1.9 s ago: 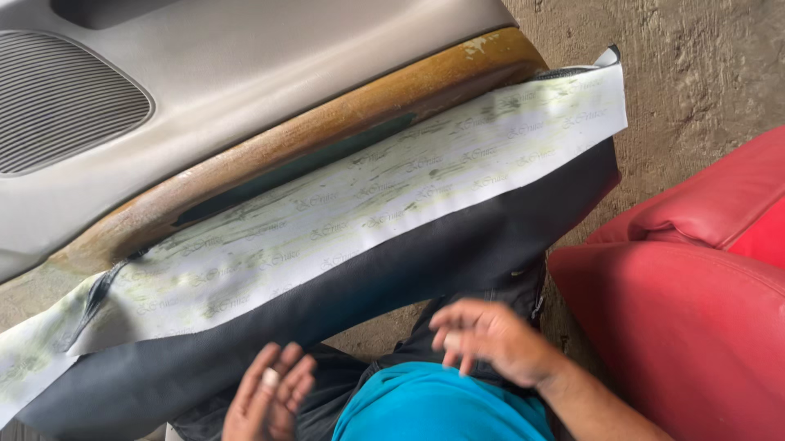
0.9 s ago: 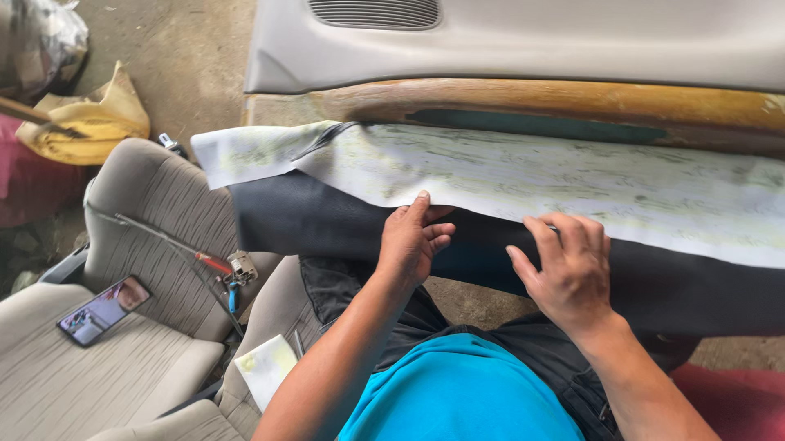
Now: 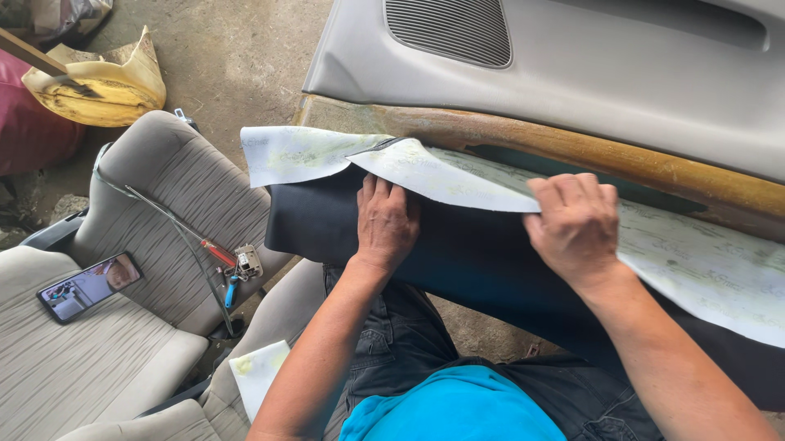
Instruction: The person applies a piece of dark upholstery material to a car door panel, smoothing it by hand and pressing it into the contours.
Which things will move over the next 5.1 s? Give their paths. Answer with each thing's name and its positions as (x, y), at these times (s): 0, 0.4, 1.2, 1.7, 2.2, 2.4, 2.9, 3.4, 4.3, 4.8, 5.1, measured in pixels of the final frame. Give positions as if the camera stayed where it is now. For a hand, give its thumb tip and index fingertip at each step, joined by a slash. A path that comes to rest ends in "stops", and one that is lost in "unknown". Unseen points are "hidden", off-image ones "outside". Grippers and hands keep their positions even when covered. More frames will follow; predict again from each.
dark vinyl upholstery sheet with white backing: (515, 245) (509, 239) (467, 213) (465, 219) (453, 206) (456, 212) (458, 219) (460, 214) (479, 209) (472, 209) (470, 211)
left hand: (413, 200)/(406, 174) (389, 168)/(370, 135) (400, 128)/(387, 121) (393, 132)/(396, 120) (398, 125)/(401, 110) (403, 129)/(403, 121) (399, 125)/(403, 118) (402, 127)/(402, 119) (402, 125)/(396, 108) (423, 137)/(408, 115) (425, 130)/(413, 117)
right hand: (534, 209)/(534, 189) (489, 168)/(488, 163) (435, 117)/(430, 111) (449, 123)/(438, 112) (437, 125)/(444, 115) (446, 124)/(451, 117) (453, 119)/(451, 118) (449, 125)/(449, 122) (449, 127)/(460, 115) (443, 129)/(458, 114) (443, 129)/(458, 118)

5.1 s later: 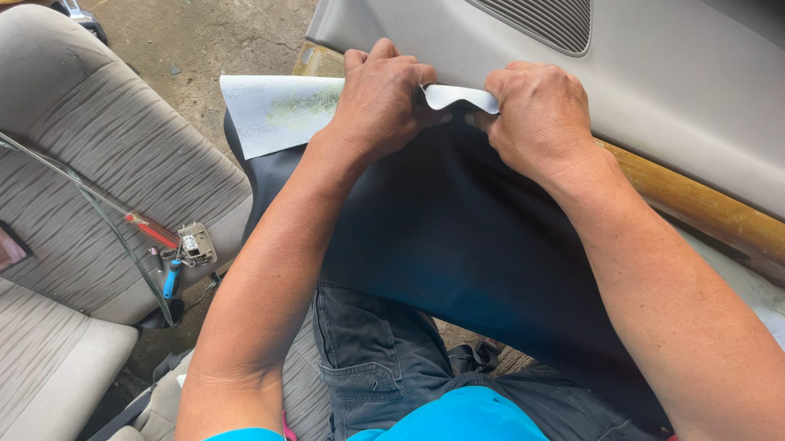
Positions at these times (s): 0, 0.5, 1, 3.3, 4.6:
dark vinyl upholstery sheet with white backing: (503, 245) (497, 247) (499, 244) (482, 239) (480, 238)
right hand: (471, 121)/(493, 110) (467, 125)/(494, 113) (467, 125)/(494, 116) (455, 117)/(482, 92) (422, 111)/(430, 73)

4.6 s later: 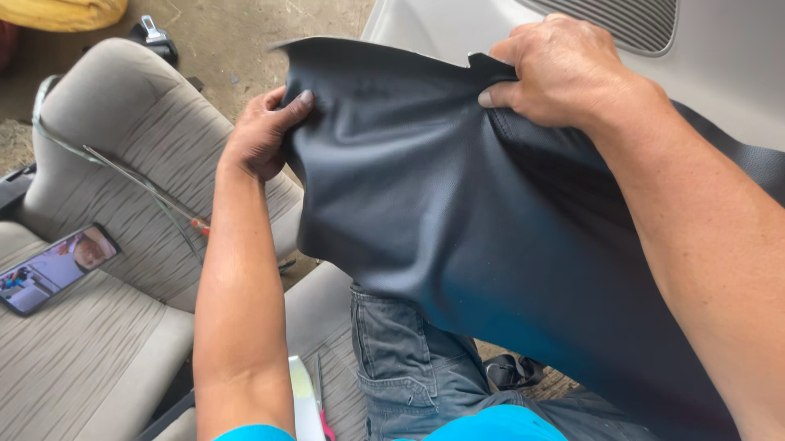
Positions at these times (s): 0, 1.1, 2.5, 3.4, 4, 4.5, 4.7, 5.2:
dark vinyl upholstery sheet with white backing: (540, 233) (536, 224) (552, 225) (549, 227) (555, 232) (561, 228) (559, 227) (574, 240)
left hand: (305, 93)/(312, 84) (306, 74)/(301, 72) (375, 28)/(370, 31) (323, 112)/(309, 96) (278, 138)/(276, 138) (326, 119)/(314, 106) (495, 125)/(468, 102) (494, 109)/(442, 64)
right hand: (480, 101)/(489, 61) (475, 99)/(491, 74) (480, 80)/(507, 76) (481, 86)/(506, 74) (473, 94)/(514, 76) (476, 91)/(500, 54) (476, 89)/(501, 61) (478, 93)/(496, 74)

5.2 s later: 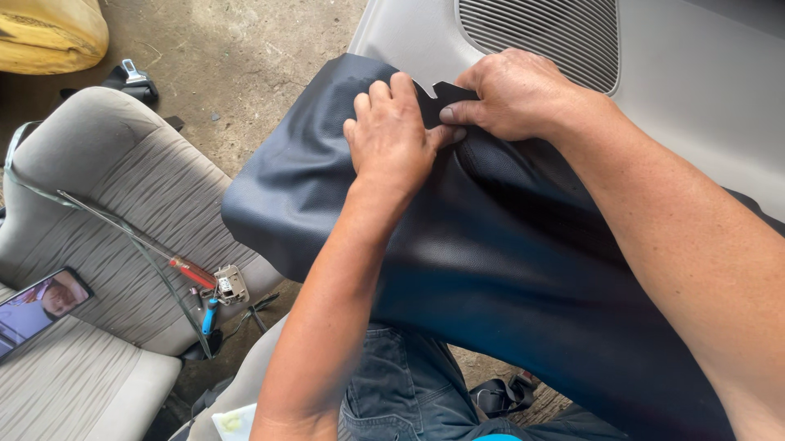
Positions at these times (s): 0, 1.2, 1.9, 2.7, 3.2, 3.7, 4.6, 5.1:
dark vinyl upholstery sheet with white backing: (540, 251) (551, 284) (569, 306) (588, 334) (594, 344) (592, 346) (595, 336) (603, 327)
left hand: (459, 133)/(408, 94) (451, 137)/(406, 89) (497, 279)/(515, 249) (540, 267)/(493, 222) (538, 260)/(502, 213) stops
right hand: (443, 120)/(458, 101) (544, 191)/(564, 161) (536, 183)/(553, 154) (528, 181)/(551, 158) (538, 216)/(566, 189) (538, 216)/(574, 190) (545, 201)/(575, 159) (552, 190)/(570, 168)

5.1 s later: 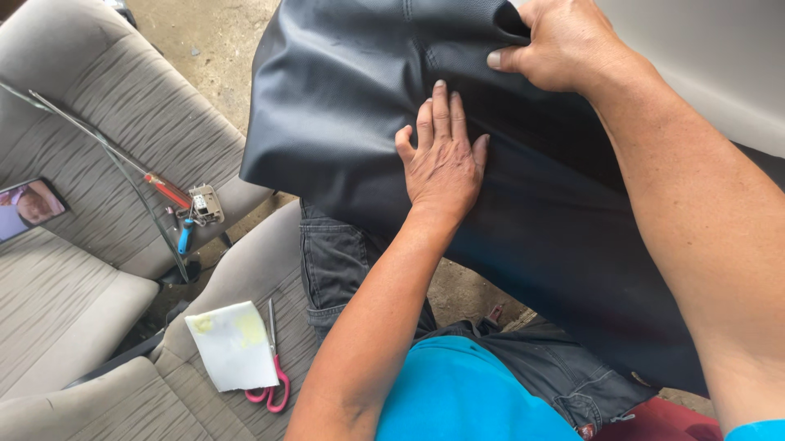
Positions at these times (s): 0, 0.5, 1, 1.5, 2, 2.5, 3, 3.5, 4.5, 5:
dark vinyl upholstery sheet with white backing: (540, 196) (540, 181) (554, 192) (563, 210) (545, 189) (527, 166) (529, 154) (566, 174) (598, 195) (594, 209)
left hand: (484, 141)/(450, 92) (482, 142)/(463, 94) (479, 58)/(432, 69) (494, 38)/(459, 83) (489, 38)/(440, 50) (441, 87)/(429, 22) (443, 92)/(464, 30) (463, 105)/(483, 37) (561, 164)/(519, 124) (565, 103)/(540, 121)
right hand: (492, 61)/(509, 43) (487, 55)/(514, 40) (480, 62)/(502, 38) (474, 47)/(492, 16) (477, 47)/(504, 37) (469, 50)/(499, 33) (479, 49)/(509, 30) (598, 98)/(619, 89) unknown

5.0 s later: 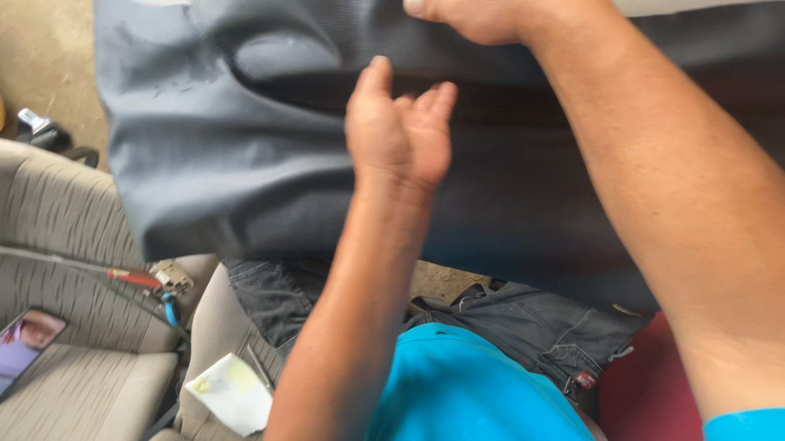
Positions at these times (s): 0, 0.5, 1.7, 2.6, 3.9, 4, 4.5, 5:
dark vinyl upholstery sheet with white backing: (491, 141) (464, 137) (428, 142) (418, 142) (394, 148) (401, 148) (388, 133) (412, 134)
left hand: (376, 58)/(394, 75) (350, 39)/outside (342, 27)/outside (345, 27)/(320, 1) outside outside/(319, 1) outside/(311, 4) (346, 1)/(320, 0)

